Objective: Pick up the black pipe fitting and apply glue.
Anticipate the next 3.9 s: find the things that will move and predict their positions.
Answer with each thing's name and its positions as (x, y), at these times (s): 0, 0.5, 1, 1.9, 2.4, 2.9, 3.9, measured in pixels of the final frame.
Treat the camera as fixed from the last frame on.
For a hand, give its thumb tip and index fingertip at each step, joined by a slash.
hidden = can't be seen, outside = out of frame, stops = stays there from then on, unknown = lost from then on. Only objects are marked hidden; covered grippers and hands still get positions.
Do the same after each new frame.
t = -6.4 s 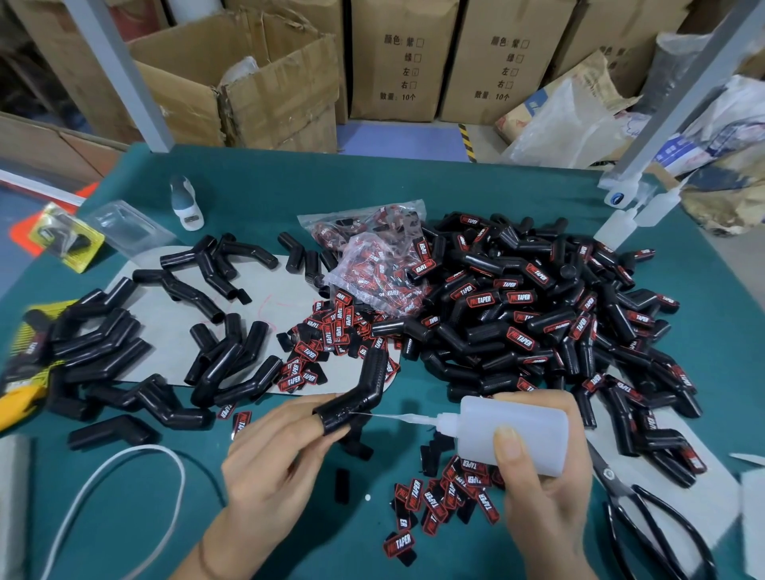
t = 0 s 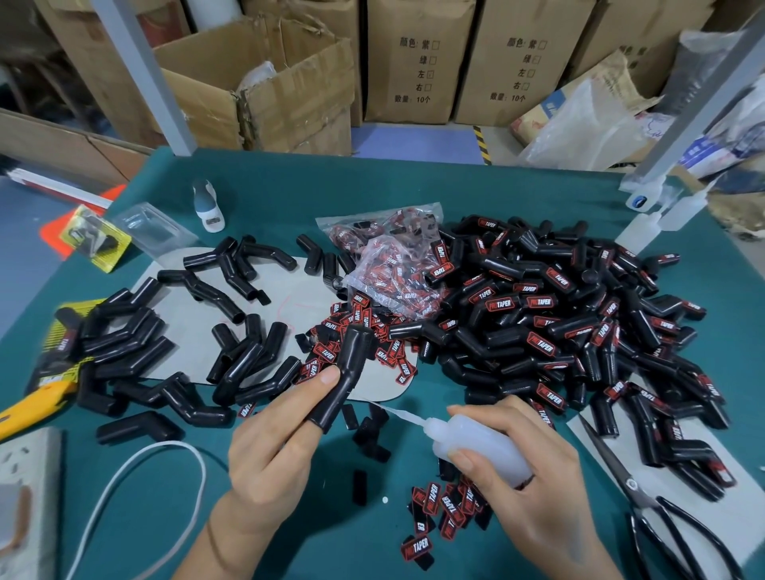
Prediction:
black angled pipe fitting: hidden hidden (345, 377) (344, 377) (342, 375) (340, 373) (327, 356)
white glue bottle with needle tip: (478, 448) (476, 449) (474, 450) (466, 459) (470, 454) (474, 450) (434, 387)

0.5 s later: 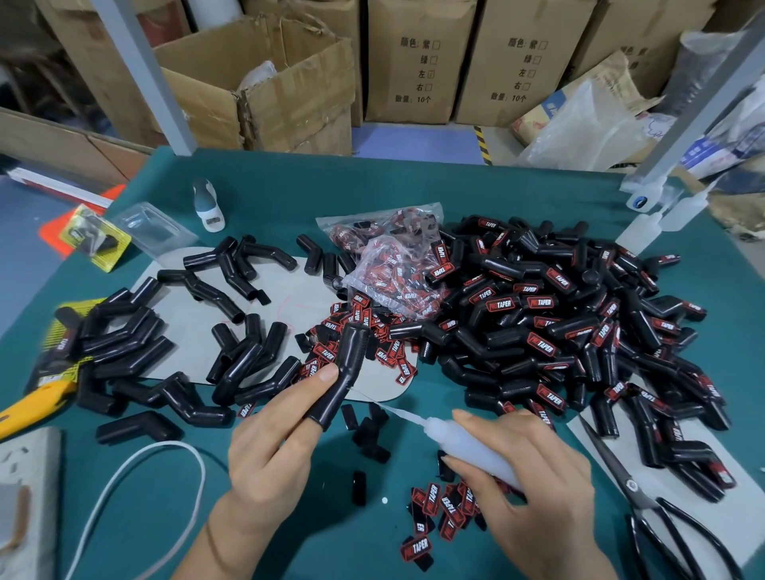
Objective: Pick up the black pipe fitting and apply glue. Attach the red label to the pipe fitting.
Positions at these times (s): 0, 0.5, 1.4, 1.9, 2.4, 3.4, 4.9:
black angled pipe fitting: hidden (345, 377) (343, 378) (342, 376) (340, 374) (327, 357) (329, 380)
white glue bottle with needle tip: (476, 450) (474, 451) (466, 460) (470, 456) (473, 451) (434, 386) (434, 386)

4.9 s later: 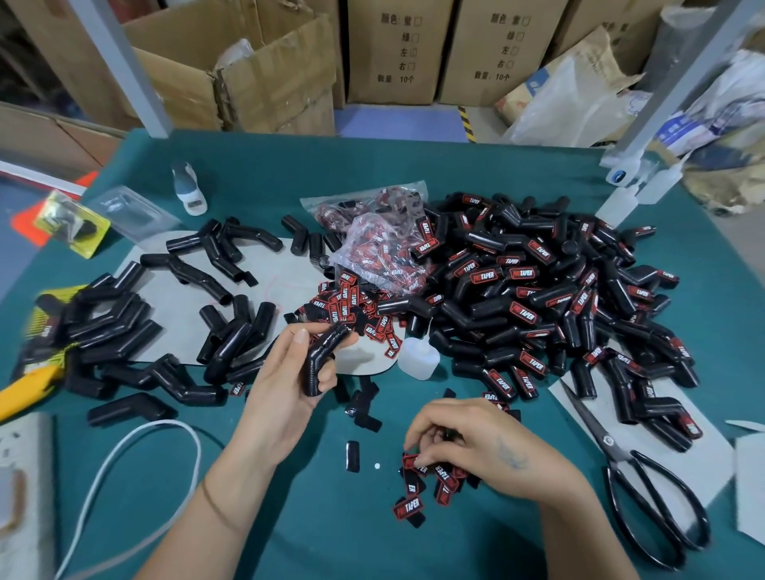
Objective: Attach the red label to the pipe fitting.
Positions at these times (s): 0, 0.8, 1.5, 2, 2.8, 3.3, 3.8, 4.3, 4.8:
black angled pipe fitting: (319, 354) (322, 340) (348, 366) (350, 370) stops
red TAPER label: (411, 460) (390, 381) (380, 389) (376, 392) (370, 395) stops
left hand: (307, 330)/(328, 332) (327, 347)/(322, 322) (341, 367)/(348, 330) (344, 381)/(360, 346) (357, 381)/(360, 350) (355, 382)/(359, 350) (356, 381)/(359, 350) (361, 382)/(361, 352) (358, 388)/(365, 356)
right hand: (414, 460)/(414, 453) (389, 385)/(394, 377) (380, 388)/(387, 389) (376, 391)/(386, 394) (369, 396)/(383, 396) (370, 395)/(383, 394) stops

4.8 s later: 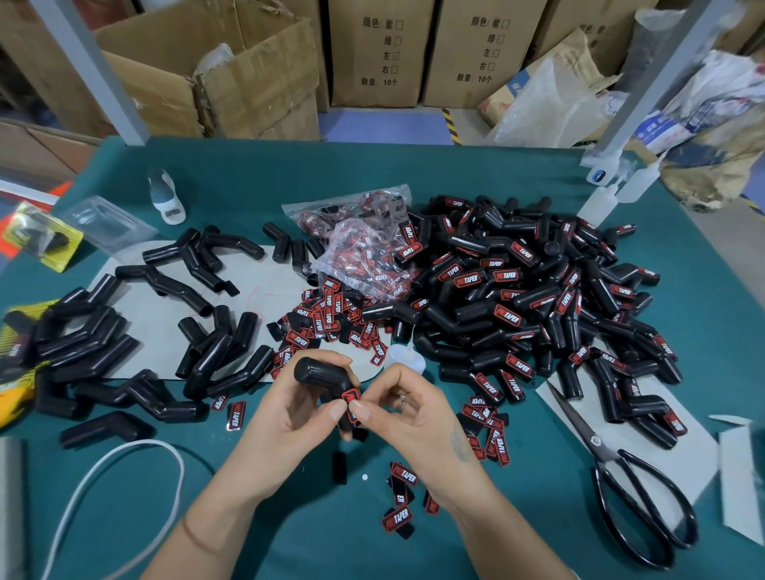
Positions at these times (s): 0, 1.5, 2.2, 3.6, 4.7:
black angled pipe fitting: (336, 383) (321, 375) (334, 384) stops
red TAPER label: (353, 404) (347, 381) (356, 388) (351, 383) (358, 388)
left hand: (343, 399)/(348, 367) (334, 385)/(321, 350) (350, 391)/(335, 367) (345, 383)/(332, 362) (345, 385)/(332, 363)
right hand: (355, 401)/(369, 407) (350, 402)/(354, 389) (356, 398)/(365, 399) (358, 396)/(360, 388) (351, 395)/(349, 383)

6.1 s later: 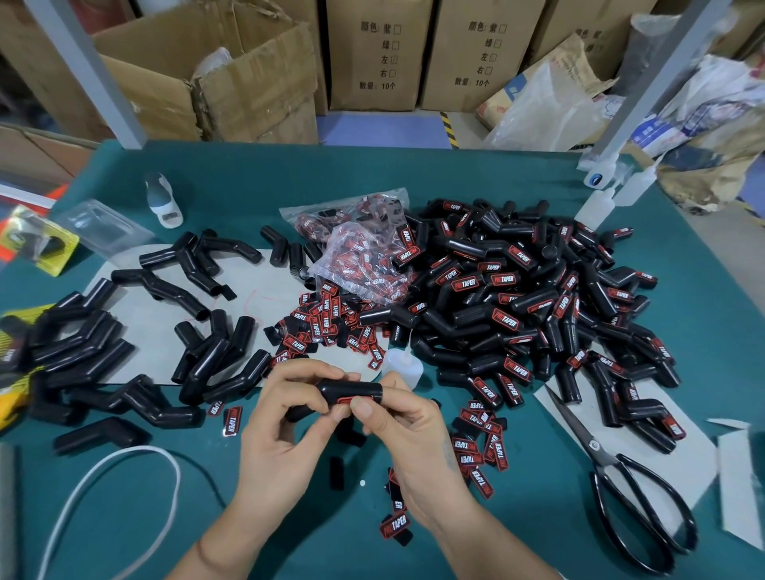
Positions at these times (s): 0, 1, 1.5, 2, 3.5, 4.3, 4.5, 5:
left hand: (339, 402)/(326, 406) (342, 399)/(350, 399) (343, 400)/(352, 389) (344, 400)/(350, 385) (345, 399)/(353, 385) (343, 396)/(347, 387) (342, 398)/(345, 382) (341, 392)/(349, 365)
right hand: (353, 396)/(339, 395) (357, 393)/(341, 394) (359, 394)/(342, 398) (366, 389)/(358, 422) (386, 376)/(374, 424) (365, 382)/(346, 405) (367, 381)/(349, 411) (368, 380)/(360, 415)

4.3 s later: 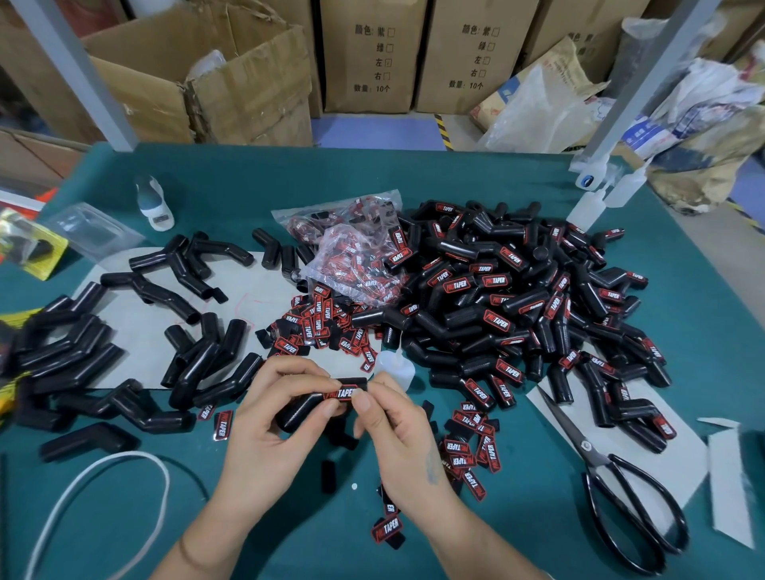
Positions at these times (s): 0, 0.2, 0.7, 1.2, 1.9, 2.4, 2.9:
left hand: (333, 398)/(337, 390) (333, 400)/(335, 385) (331, 395)/(339, 367) (331, 397)/(333, 360) (330, 404)/(323, 378) (321, 396)/(314, 372) (327, 398)/(320, 371)
right hand: (355, 385)/(335, 408) (357, 383)/(338, 414) (358, 383)/(350, 418) (360, 383)/(348, 415) (346, 394)/(330, 389) (354, 388)/(338, 411) (347, 393)/(331, 389)

